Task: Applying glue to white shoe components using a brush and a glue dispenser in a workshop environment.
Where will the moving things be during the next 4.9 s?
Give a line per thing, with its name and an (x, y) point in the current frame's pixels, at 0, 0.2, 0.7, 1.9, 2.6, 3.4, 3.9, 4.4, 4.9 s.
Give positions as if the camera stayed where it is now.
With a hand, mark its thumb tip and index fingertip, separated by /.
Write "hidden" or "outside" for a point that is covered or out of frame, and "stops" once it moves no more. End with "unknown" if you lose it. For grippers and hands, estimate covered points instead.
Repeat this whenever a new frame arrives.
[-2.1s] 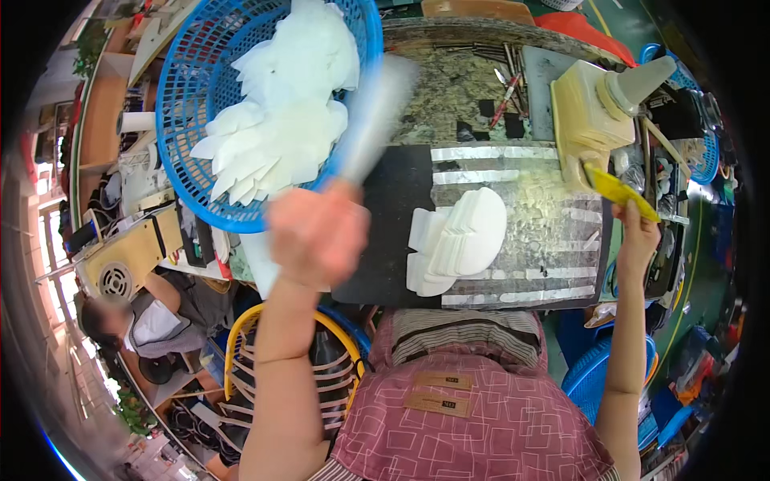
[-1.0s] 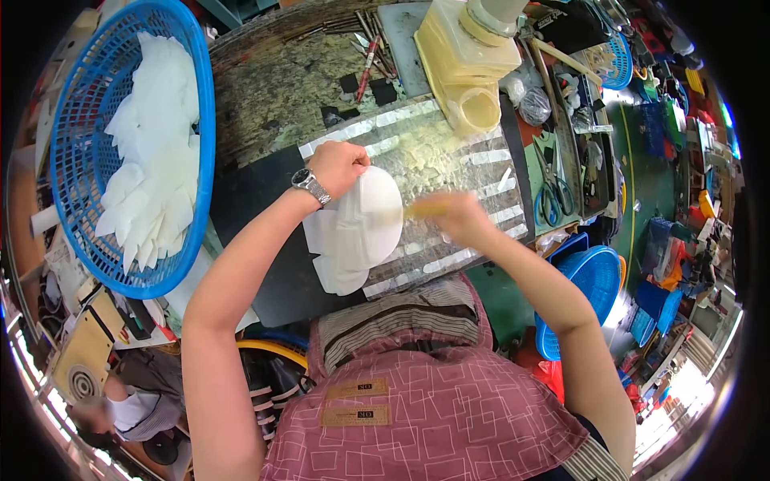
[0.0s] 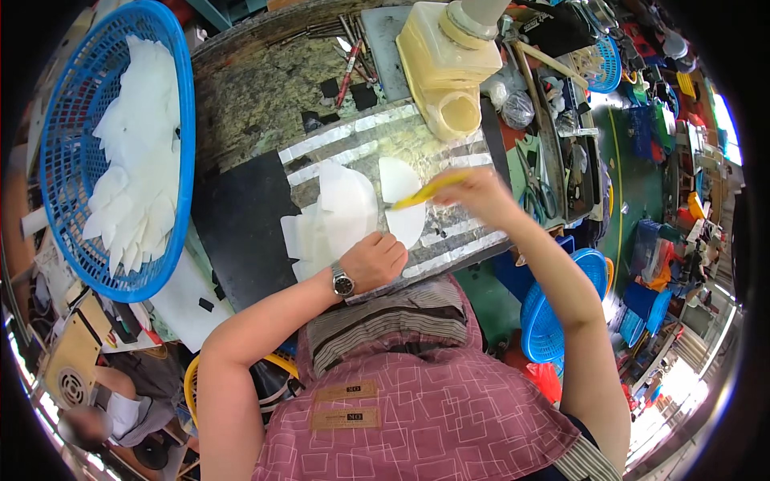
yellow glue brush: (428, 190) (409, 204) (516, 161) (400, 187) (432, 192) (525, 163) (486, 110) (369, 180) (422, 236)
white half-round shoe piece: (404, 201) (402, 198) (357, 185) (120, 215) (120, 215) (120, 215) hidden hidden hidden
white half-round shoe piece: (354, 210) (354, 210) hidden (383, 214) (395, 192) (349, 178) (119, 214) stops
white half-round shoe piece: hidden hidden hidden hidden (350, 219) (350, 219) (350, 219) (354, 224) (356, 174)
left hand: (392, 260)/(399, 252) (391, 261)/(394, 256) (317, 223)/(319, 223) (362, 169)/(362, 167) (380, 253)/(387, 245) (310, 234)/(303, 225) (296, 207)/(287, 180) (331, 172)/(331, 168) (335, 180)/(341, 170)
right hand: (449, 179)/(439, 175) (423, 202)/(420, 196) (528, 168)/(517, 168) (409, 205)/(399, 197) (444, 194)/(437, 187) (533, 174)/(524, 168) (502, 108)/(497, 107) (374, 204)/(366, 195) (443, 237)/(432, 231)

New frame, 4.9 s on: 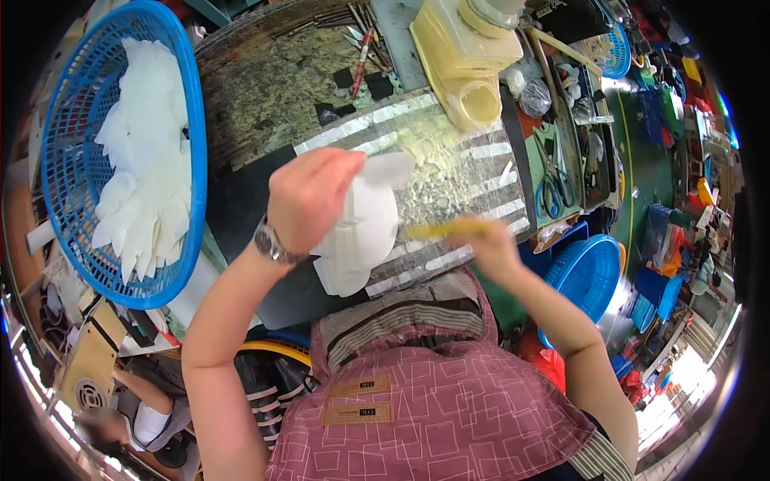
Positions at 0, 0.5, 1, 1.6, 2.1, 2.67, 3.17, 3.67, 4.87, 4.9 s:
yellow glue brush: (445, 228) (441, 196) (520, 193) (525, 100) (382, 237) (513, 152) (447, 143) (524, 137) (407, 267) (416, 265)
white half-round shoe piece: (383, 171) (430, 186) (422, 180) (124, 229) (124, 229) (124, 229) (124, 229) hidden hidden hidden
white half-round shoe piece: hidden (372, 202) (372, 202) (372, 202) (368, 212) (420, 186) (416, 184) (124, 263) (127, 227) (127, 227)
white half-round shoe piece: hidden hidden hidden hidden hidden (365, 199) (365, 199) (365, 199) (370, 215) (371, 210)
left hand: (358, 176)/(364, 165) (411, 249)/(412, 244) (380, 230)/(380, 225) (345, 191)/(336, 161) (348, 168)/(348, 163) (405, 239)/(411, 233) (406, 244)/(411, 237) (147, 282)/(142, 285) (344, 168)/(342, 165) (343, 167)/(342, 163)
right hand: (466, 230)/(456, 223) (455, 201)/(444, 195) (530, 195)/(518, 192) (532, 103)/(524, 102) (404, 232)/(387, 229) (515, 164)/(504, 160) (464, 163)/(452, 152) (540, 144)/(533, 132) (431, 236)/(418, 229) (439, 242)/(426, 236)

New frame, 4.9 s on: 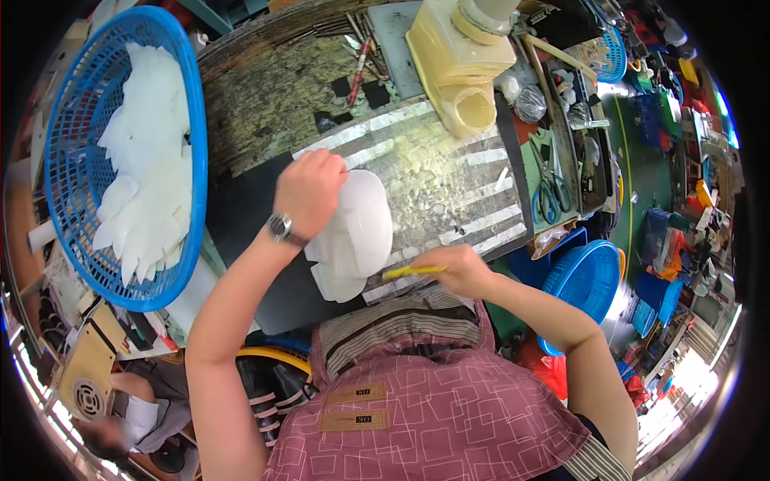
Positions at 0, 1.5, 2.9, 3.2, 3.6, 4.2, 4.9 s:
yellow glue brush: (411, 271) (508, 121) (471, 179) (440, 231) (500, 193) (514, 125) (388, 251)
white half-round shoe piece: (367, 216) (119, 259) (124, 230) (124, 230) hidden hidden hidden
white half-round shoe piece: hidden (363, 226) (424, 204) (426, 201) (411, 192) (125, 229) (125, 229)
left hand: (339, 174)/(338, 171) (145, 275)/(128, 273) (414, 264)/(432, 262) (418, 265)/(426, 263) (395, 249)/(403, 244) (272, 222)/(258, 196) (348, 180)/(347, 176)
right hand: (434, 249)/(422, 242) (523, 127)/(517, 119) (478, 195)/(466, 188) (452, 216)/(443, 209) (511, 201)/(503, 199) (520, 127)/(514, 119) (403, 231)/(392, 226)

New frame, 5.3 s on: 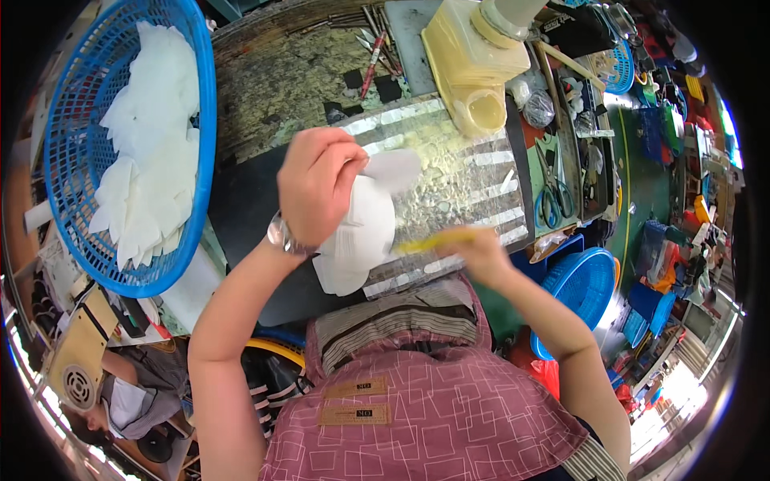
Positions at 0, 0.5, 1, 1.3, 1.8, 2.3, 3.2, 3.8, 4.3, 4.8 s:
yellow glue brush: (431, 243) (436, 226) (550, 159) (520, 137) (472, 162) (407, 217) (429, 201) (530, 161) (523, 117) (383, 222)
white half-round shoe piece: (390, 170) (423, 194) (311, 151) (103, 216) (119, 198) (119, 198) (119, 198) hidden hidden hidden
white half-round shoe piece: hidden (369, 216) (369, 216) (369, 216) (373, 221) (373, 217) (411, 177) (156, 196) (124, 214) (124, 214)
left hand: (366, 171)/(364, 164) (407, 254)/(414, 246) (262, 206)/(257, 202) (135, 231)/(102, 225) (362, 181)/(357, 173) (354, 172)/(351, 172) (402, 242)/(402, 238) (148, 214)/(146, 213) (348, 173)/(342, 158) (343, 164)/(342, 163)
right hand: (453, 240)/(443, 234) (455, 208)/(444, 200) (558, 169)/(550, 166) (537, 145)/(529, 136) (480, 165)/(472, 162) (420, 240)/(407, 229) (443, 178)/(436, 170) (548, 163)/(538, 158) (533, 118)/(525, 117) (403, 202)/(389, 192)

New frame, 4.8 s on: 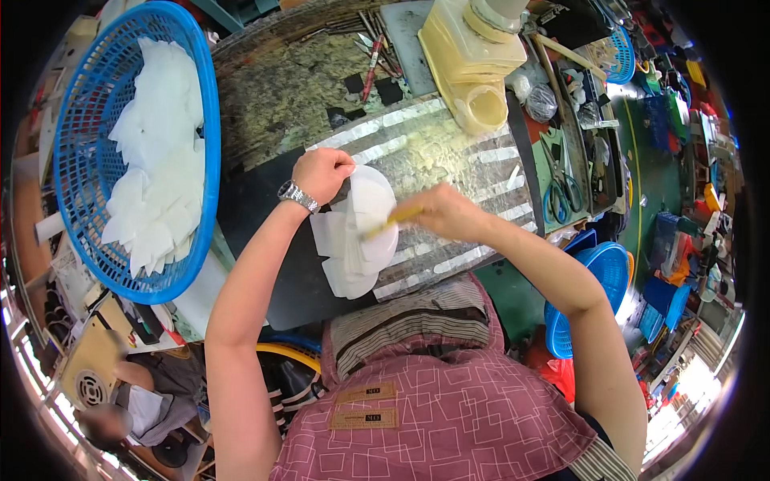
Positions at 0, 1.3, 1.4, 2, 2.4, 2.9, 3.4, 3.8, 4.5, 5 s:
yellow glue brush: (390, 222) (506, 202) (548, 159) (531, 119) (458, 187) (418, 198) (398, 227) (509, 118) (450, 196) (523, 126)
white half-round shoe piece: (375, 212) (418, 179) (347, 196) (136, 220) (136, 220) (136, 220) (136, 220) (136, 220) hidden hidden
white half-round shoe piece: hidden (378, 227) (378, 227) (378, 227) (378, 227) (376, 217) (375, 217) (431, 172) (419, 182) (131, 203)
left hand: (350, 167)/(349, 167) (402, 226)/(406, 221) (340, 192)/(339, 195) (367, 191)/(362, 162) (379, 194)/(373, 172) (362, 170)/(360, 168) (356, 173)/(353, 170) (410, 226)/(415, 223) (410, 244)/(411, 240) (163, 214)/(142, 207)
right hand: (409, 202)/(395, 193) (518, 204)/(510, 201) (554, 170)/(544, 167) (536, 116)/(530, 118) (473, 180)/(463, 179) (433, 193)/(424, 183) (417, 239)/(404, 230) (523, 123)/(519, 117) (470, 202)/(461, 192) (540, 132)/(532, 124)

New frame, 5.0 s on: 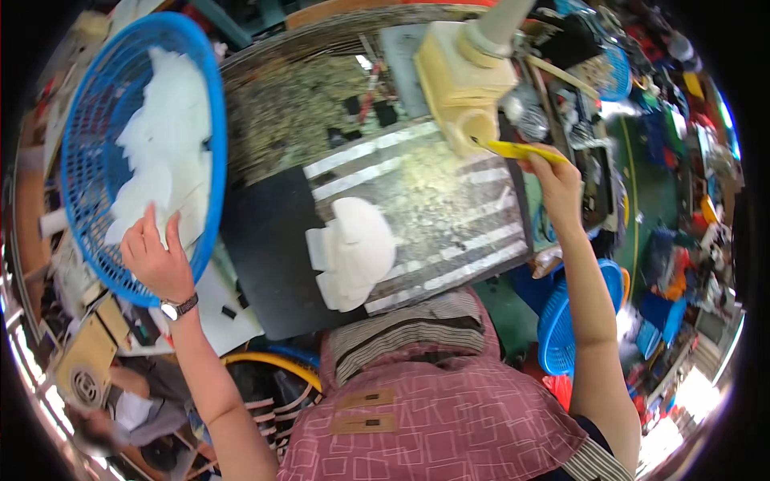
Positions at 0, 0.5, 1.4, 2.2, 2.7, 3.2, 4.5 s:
yellow glue brush: (520, 150) (427, 203) (513, 162) (525, 186) (521, 149) (387, 258) (463, 193)
white half-round shoe piece: (367, 238) (376, 233) (428, 196) (385, 199) (147, 216) stops
white half-round shoe piece: hidden hidden (372, 239) (372, 239) (372, 239) (369, 234) (438, 215)
left hand: (177, 214)/(158, 205) (350, 201)/(343, 198) (407, 252)/(412, 246) (327, 247)/(327, 245) (333, 211)/(322, 192) (349, 194)/(342, 193) (424, 268)/(427, 265)
right hand: (535, 156)/(529, 148) (446, 197)/(438, 192) (508, 179)/(500, 175) (529, 191)/(521, 187) (527, 148)/(520, 148) (400, 236)/(389, 231) (468, 196)/(462, 189)

